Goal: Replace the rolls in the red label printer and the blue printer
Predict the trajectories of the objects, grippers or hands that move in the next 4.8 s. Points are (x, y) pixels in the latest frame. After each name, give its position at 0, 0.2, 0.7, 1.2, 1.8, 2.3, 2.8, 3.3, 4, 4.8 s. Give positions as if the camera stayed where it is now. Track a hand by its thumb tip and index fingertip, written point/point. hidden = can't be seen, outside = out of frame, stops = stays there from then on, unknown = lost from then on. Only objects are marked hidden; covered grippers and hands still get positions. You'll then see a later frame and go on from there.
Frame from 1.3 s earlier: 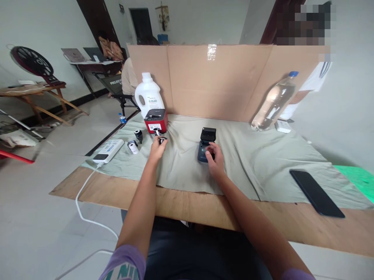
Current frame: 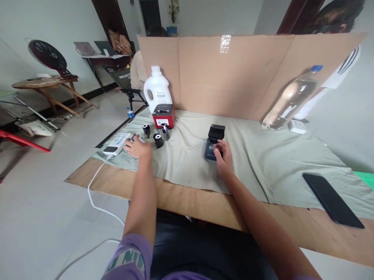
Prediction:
roll with white and black loose end: (134, 140) (134, 141) (159, 130) (197, 144) (211, 141) (212, 141) (199, 138) (202, 138) (203, 136) (205, 143)
left hand: (145, 144)/(140, 137) (142, 144)/(137, 140) (155, 126)/(153, 131) (193, 139)/(191, 139) (207, 147)/(205, 141) (205, 146)/(204, 139) (201, 139)/(199, 147) (201, 139)/(202, 147) (193, 136)/(199, 144) (204, 141)/(201, 138)
right hand: (216, 150)/(217, 142) (215, 150)/(217, 142) (211, 148)/(210, 144) (198, 144)/(199, 146) (215, 139)/(215, 141) (213, 139)/(213, 142) (203, 136)/(206, 142) (208, 139)/(206, 139) (210, 140)/(210, 136) (210, 144)/(208, 141)

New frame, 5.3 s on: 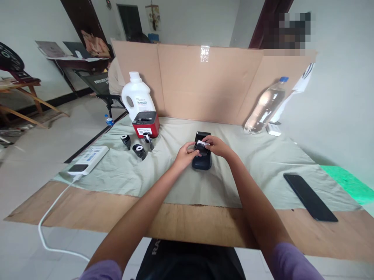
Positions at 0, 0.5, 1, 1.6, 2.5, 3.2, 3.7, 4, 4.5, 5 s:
blue portable printer: (202, 155) (202, 155) (202, 153) (203, 156) (202, 156) (202, 157) (219, 142) (240, 132) stops
left hand: (202, 150)/(198, 144) (202, 151)/(200, 147) (200, 155)/(203, 152) (201, 151)/(203, 150) (198, 150)/(197, 144) (200, 151)/(200, 146) (199, 150)/(201, 147) (200, 152)/(202, 150) (200, 153)/(202, 152) (144, 119)/(144, 118)
right hand: (206, 147)/(202, 143) (207, 148)/(201, 145) (208, 138)/(208, 128) (206, 149)/(203, 142) (207, 151)/(205, 142) (197, 168)/(210, 151) (218, 148)/(226, 139) (235, 138)/(245, 133) (236, 141)/(251, 136) (178, 143)/(179, 135)

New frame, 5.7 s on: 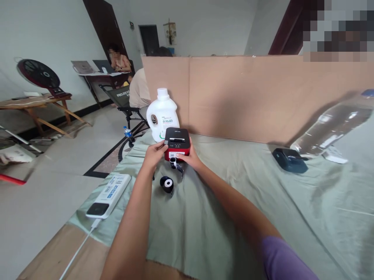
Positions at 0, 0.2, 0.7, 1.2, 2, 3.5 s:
red label printer: (177, 144) (199, 142) (262, 197) (260, 200) (260, 201) (259, 204)
left hand: (171, 144)/(168, 140) (193, 146)/(189, 137) (255, 214)/(241, 186) (250, 216)/(237, 189) (249, 216)/(237, 191) (245, 210)/(237, 196)
right hand: (177, 155)/(189, 135) (198, 155)/(214, 133) (260, 217)/(280, 184) (258, 219)/(277, 187) (258, 219)/(278, 188) (261, 220)/(280, 187)

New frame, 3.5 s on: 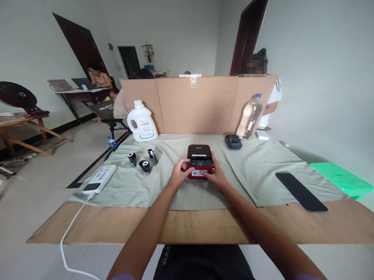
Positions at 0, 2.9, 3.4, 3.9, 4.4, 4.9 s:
thin black ribbon roll: (153, 156) (153, 156) (153, 156) (154, 147) (198, 149) (199, 155)
right hand: (201, 171)/(212, 151) (146, 147)/(151, 143) (149, 154)/(150, 152) (156, 140)/(158, 141) (200, 149)/(198, 151) (201, 151)/(199, 153)

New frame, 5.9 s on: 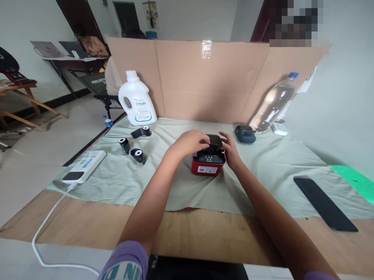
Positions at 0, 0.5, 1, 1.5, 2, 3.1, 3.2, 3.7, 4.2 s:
left hand: (207, 145)/(209, 147) (197, 147)/(197, 129) (198, 149)/(198, 134) (197, 146)/(199, 136) (197, 147)/(197, 136) (178, 136)/(178, 133) (164, 131)/(164, 128) (153, 131)/(152, 129) (180, 142)/(178, 140)
right hand: (221, 145)/(218, 133) (222, 148)/(217, 136) (220, 148)/(216, 137) (223, 146)/(216, 138) (223, 149)/(217, 139) stops

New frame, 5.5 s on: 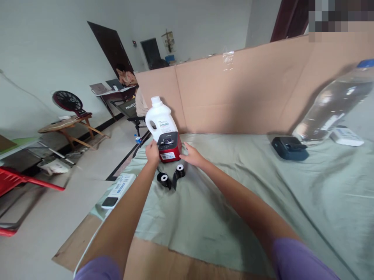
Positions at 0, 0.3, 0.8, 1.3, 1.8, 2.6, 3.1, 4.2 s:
blue portable printer: (289, 149) (289, 149) (288, 148) (255, 183) (251, 190) (250, 189) (251, 187) (249, 185)
left hand: (157, 141)/(156, 137) (193, 157)/(195, 148) (250, 216)/(248, 198) (269, 260)/(276, 236) (230, 190)/(229, 183) (238, 185)/(235, 175) (239, 184)/(236, 175) (237, 168)/(239, 175)
right hand: (178, 157)/(179, 144) (264, 161)/(273, 150) (280, 154)/(300, 149) (249, 190)/(267, 184) (242, 200)/(265, 185) stops

